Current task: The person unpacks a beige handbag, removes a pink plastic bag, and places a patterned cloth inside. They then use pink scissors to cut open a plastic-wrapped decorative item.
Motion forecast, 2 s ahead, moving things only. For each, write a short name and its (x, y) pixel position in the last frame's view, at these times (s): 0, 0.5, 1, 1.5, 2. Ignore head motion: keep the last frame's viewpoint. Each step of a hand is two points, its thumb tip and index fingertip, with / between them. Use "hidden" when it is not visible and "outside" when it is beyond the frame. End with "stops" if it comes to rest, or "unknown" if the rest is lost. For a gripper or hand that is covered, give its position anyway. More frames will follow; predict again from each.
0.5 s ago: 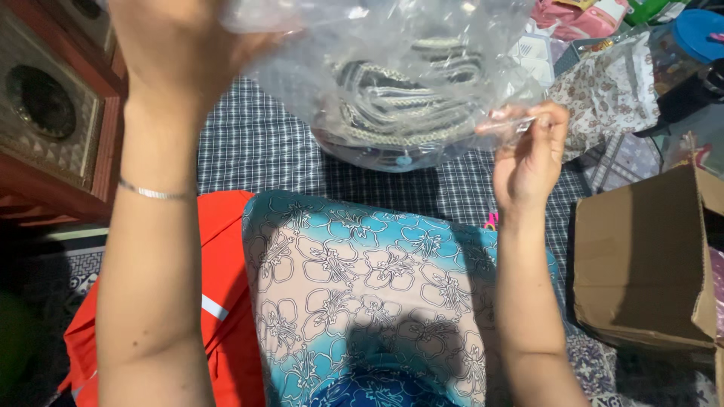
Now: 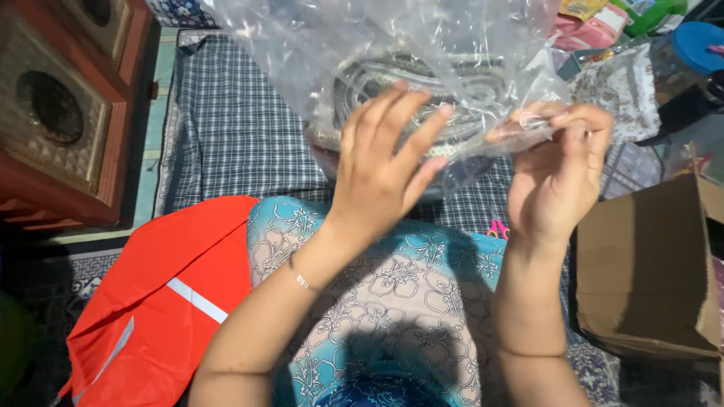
clear plastic bag with woven decorative item: (407, 79) (435, 80) (445, 82) (453, 79) (452, 79)
left hand: (436, 164)/(442, 120) (463, 137)/(450, 112) (498, 143)/(474, 107) (498, 134)/(482, 111) (483, 133)/(456, 129)
right hand: (580, 131)/(561, 126) (497, 133)/(565, 144) (524, 119)/(591, 122) (526, 132)/(538, 133) (556, 144)/(536, 161)

